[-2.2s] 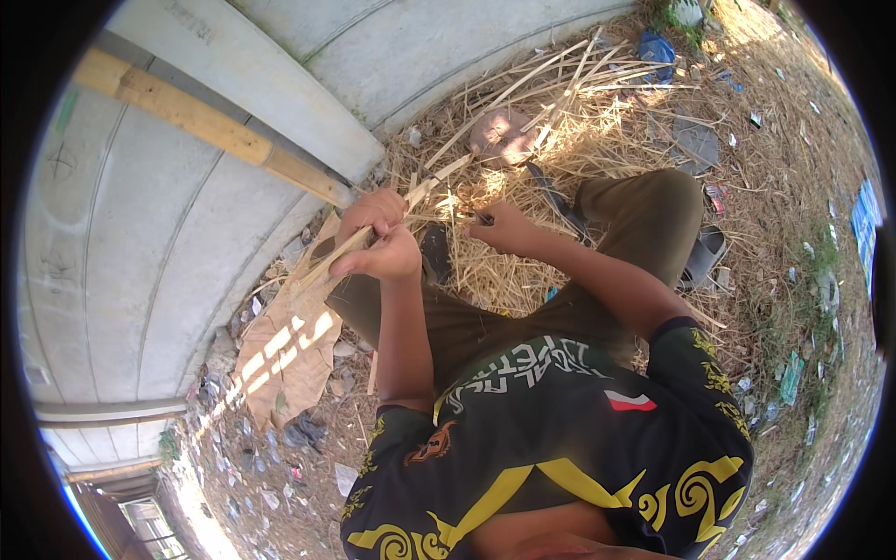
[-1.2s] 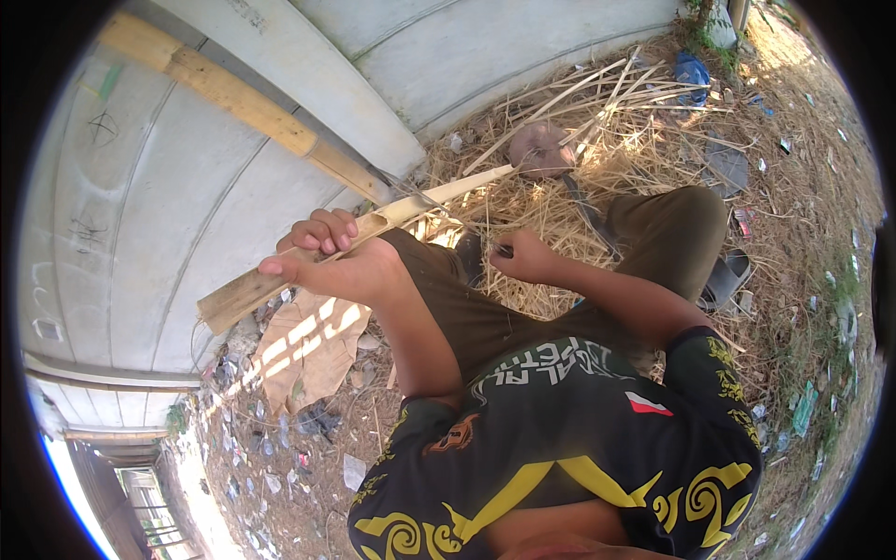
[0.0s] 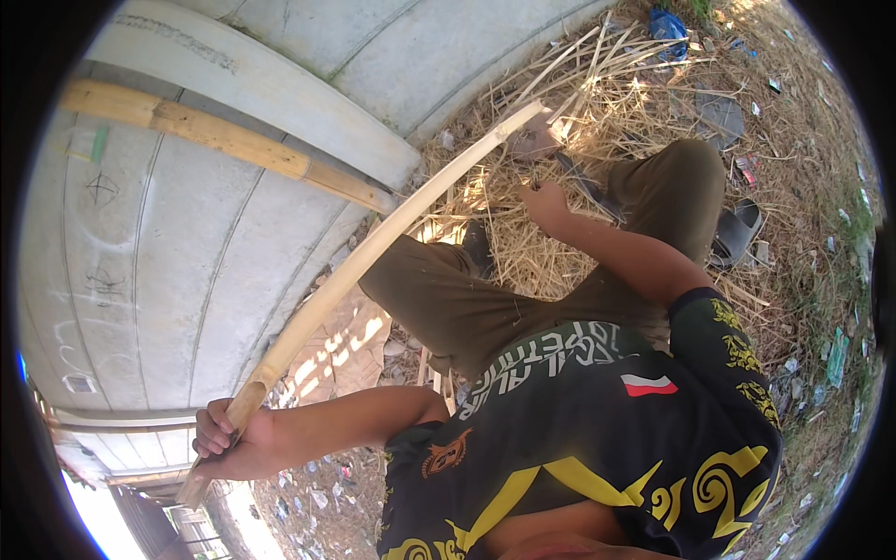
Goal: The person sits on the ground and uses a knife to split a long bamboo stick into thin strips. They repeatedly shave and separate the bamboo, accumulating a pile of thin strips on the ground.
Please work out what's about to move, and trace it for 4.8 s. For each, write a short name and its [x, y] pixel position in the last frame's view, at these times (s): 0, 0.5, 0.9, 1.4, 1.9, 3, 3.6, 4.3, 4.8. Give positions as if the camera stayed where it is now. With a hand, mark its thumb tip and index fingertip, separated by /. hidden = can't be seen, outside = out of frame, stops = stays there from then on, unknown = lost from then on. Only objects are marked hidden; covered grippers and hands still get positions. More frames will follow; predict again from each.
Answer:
long split bamboo strip: [357, 262] [347, 238] [345, 248] [325, 281] [354, 280] [583, 101] [285, 91] [398, 178] [401, 170]
machete with wooden handle: [533, 175] [537, 162] [535, 131] [463, 168] [568, 111] [629, 84] [600, 121] [548, 212] [555, 179]
left hand: [192, 476]/[208, 453] [200, 449]/[220, 430] [202, 474]/[221, 456] [214, 507]/[228, 486] [208, 475]/[222, 461] [560, 156]/[551, 122] [263, 34]/[269, 80] [364, 184]/[390, 166] [370, 146]/[386, 179]
right hand: [523, 192]/[531, 203] [526, 179]/[533, 185] [540, 164]/[548, 161] [517, 194]/[527, 190] [549, 116]/[552, 146] [569, 103]/[579, 117] [571, 124]/[577, 132] [537, 204]/[541, 205] [548, 191]/[549, 200]

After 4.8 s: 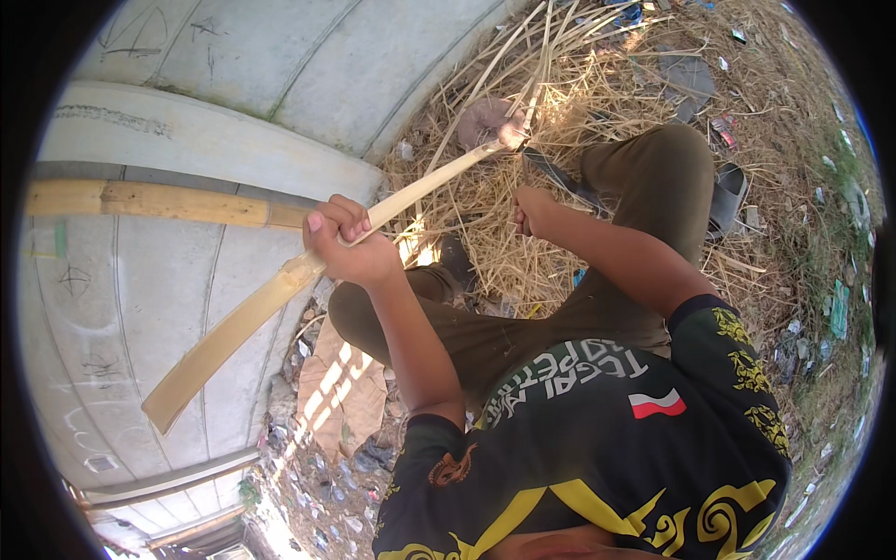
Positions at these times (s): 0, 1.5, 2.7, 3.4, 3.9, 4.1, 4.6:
long split bamboo strip: [350, 232] [414, 66] [400, 78] [395, 75] [364, 72] [340, 73] [326, 87]
machete with wooden handle: [524, 182] [514, 135] [520, 158] [523, 162] [509, 178] [507, 153] [515, 200]
left hand: [310, 215]/[337, 244] outside [311, 7]/[319, 15] [310, 4]/[322, 16] [315, 6]/[315, 34] [301, 19]/[300, 51] [295, 39]/[286, 79]
right hand: [518, 196]/[520, 206] [513, 184]/[520, 191] [504, 184]/[508, 193] [511, 201]/[518, 208] [513, 222]/[517, 226] [512, 214]/[517, 218] [512, 223]/[520, 229]

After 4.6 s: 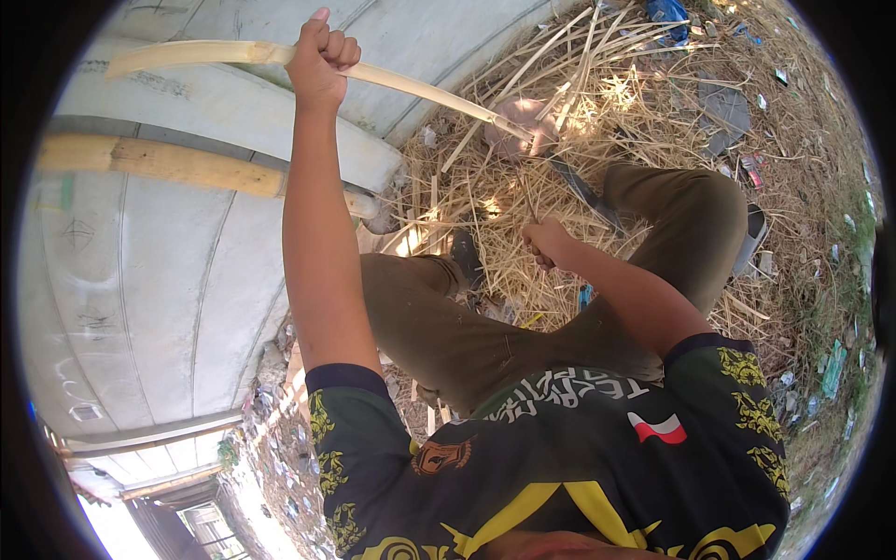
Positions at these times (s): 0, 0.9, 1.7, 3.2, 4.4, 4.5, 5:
long split bamboo strip: [350, 69] [345, 76] [344, 80] [369, 86] [367, 34] [363, 33] [331, 70]
machete with wooden handle: [531, 207] [542, 200] [519, 164] [550, 162] [518, 161] [518, 145] [549, 98]
left hand: [322, 13]/[308, 55] [311, 17]/[299, 60] [304, 29]/[298, 70] [335, 33]/[329, 75] outside/[386, 25] outside/[384, 20] [328, 21]/[324, 57]
right hand: [524, 230]/[532, 237] [536, 220]/[539, 225] [516, 229]/[520, 231] [533, 198]/[535, 205] [522, 198]/[530, 210] [523, 194]/[532, 204] [531, 160]/[536, 169]

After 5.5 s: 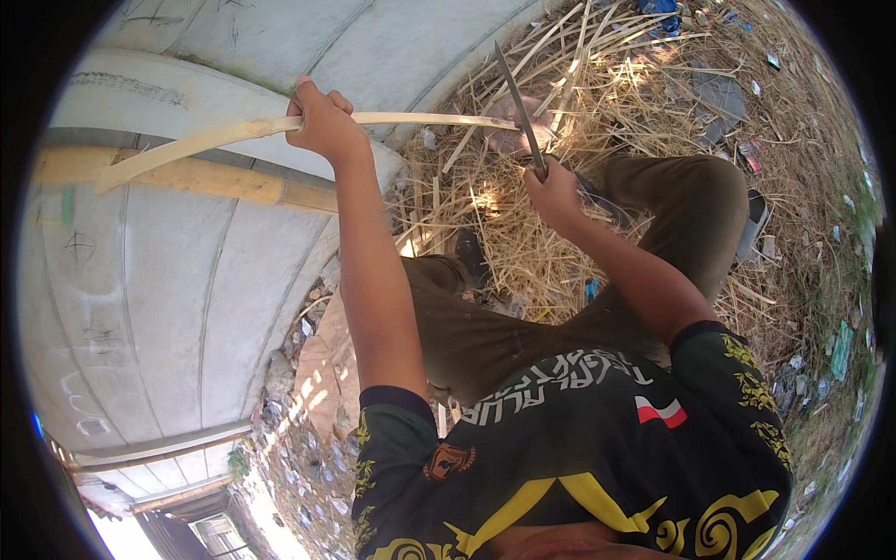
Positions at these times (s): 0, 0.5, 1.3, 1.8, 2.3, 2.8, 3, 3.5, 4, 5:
long split bamboo strip: [325, 120] [360, 200] [450, 317] [346, 246] [303, 139] [341, 131] [330, 137] [327, 132] [312, 153] [322, 131]
machete with wooden handle: [524, 119] [509, 124] [510, 157] [540, 156] [456, 134] [504, 91] [521, 113] [494, 132] [455, 118] [833, 211]
left hand: [308, 79]/[313, 113] [369, 181]/[390, 179] [481, 471]/[382, 400] [148, 385]/[210, 336] [77, 113]/[163, 88] outside/[195, 13] [166, 23]/[175, 54] [168, 10]/[178, 37] [153, 39]/[160, 83] [189, 18]/[196, 57]
right hand: [526, 170]/[537, 178] [510, 169]/[514, 184] [499, 186]/[510, 189] [514, 171]/[524, 176] [467, 218]/[492, 233] [522, 156]/[539, 174] [548, 192]/[566, 202] [503, 226]/[523, 233] [482, 212]/[504, 230] [702, 91]/[687, 139]

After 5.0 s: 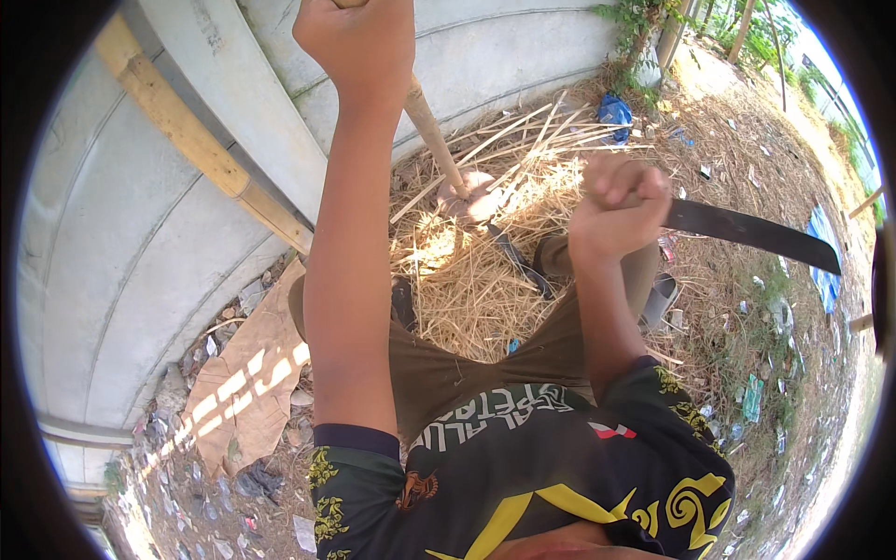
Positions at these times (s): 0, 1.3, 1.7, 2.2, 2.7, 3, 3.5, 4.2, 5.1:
long split bamboo strip: [420, 112] [418, 123] [437, 142] [418, 127] [427, 129] [433, 129] [477, 161] [454, 118] [409, 87]
machete with wooden handle: [728, 227] [538, 137] [474, 184] [744, 120] [509, 170] [715, 153] [506, 188] [464, 195] [441, 174]
left hand: outside outside outside outside/[377, 4] outside outside outside outside outside
right hand: [650, 166]/[636, 193] [531, 210]/[548, 226] [477, 267]/[499, 272] [703, 129]/[700, 150] [525, 211]/[541, 226] [658, 166]/[653, 198] [507, 235]/[527, 238] [456, 229]/[459, 238] [433, 229]/[434, 245]

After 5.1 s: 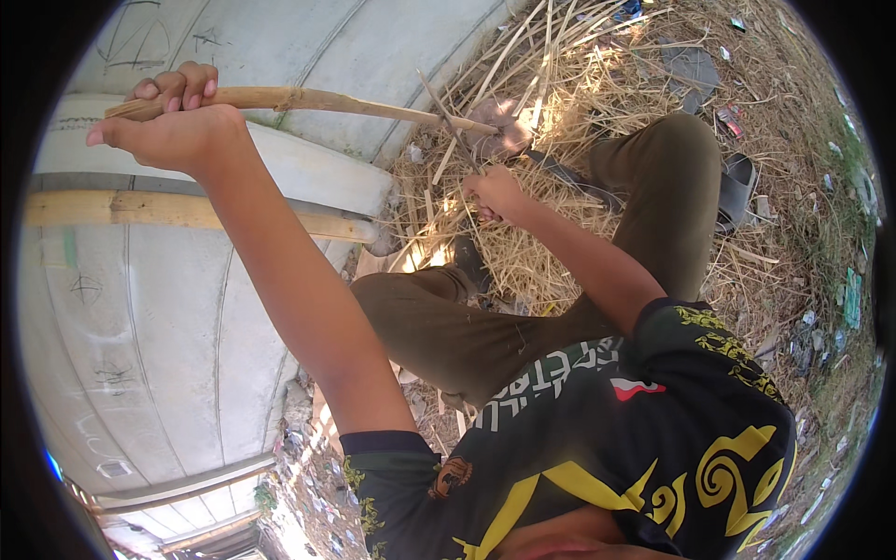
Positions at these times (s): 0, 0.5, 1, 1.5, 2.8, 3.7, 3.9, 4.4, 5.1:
long split bamboo strip: [315, 99] [316, 135] [320, 155] [331, 176] [309, 252] [292, 235] [311, 176] [328, 130] [280, 163]
machete with wooden handle: [451, 126] [464, 132] [406, 160] [450, 166] [415, 158] [548, 64] [538, 103] [483, 112] [662, 42]
left hand: [87, 166]/[157, 94] [94, 229]/[150, 167] [107, 263]/[155, 206] [129, 282]/[164, 240] [155, 459]/[164, 438] [180, 400]/[193, 336] [173, 294]/[214, 225] [170, 225]/[238, 145] [58, 206]/[160, 110]
right hand: [467, 186]/[475, 201] [493, 179]/[498, 185] [461, 194]/[469, 188] [461, 200]/[468, 208] [466, 203]/[468, 201] [531, 84]/[545, 97] [534, 131]/[550, 138] [503, 179]/[525, 185] [573, 83]/[593, 118]

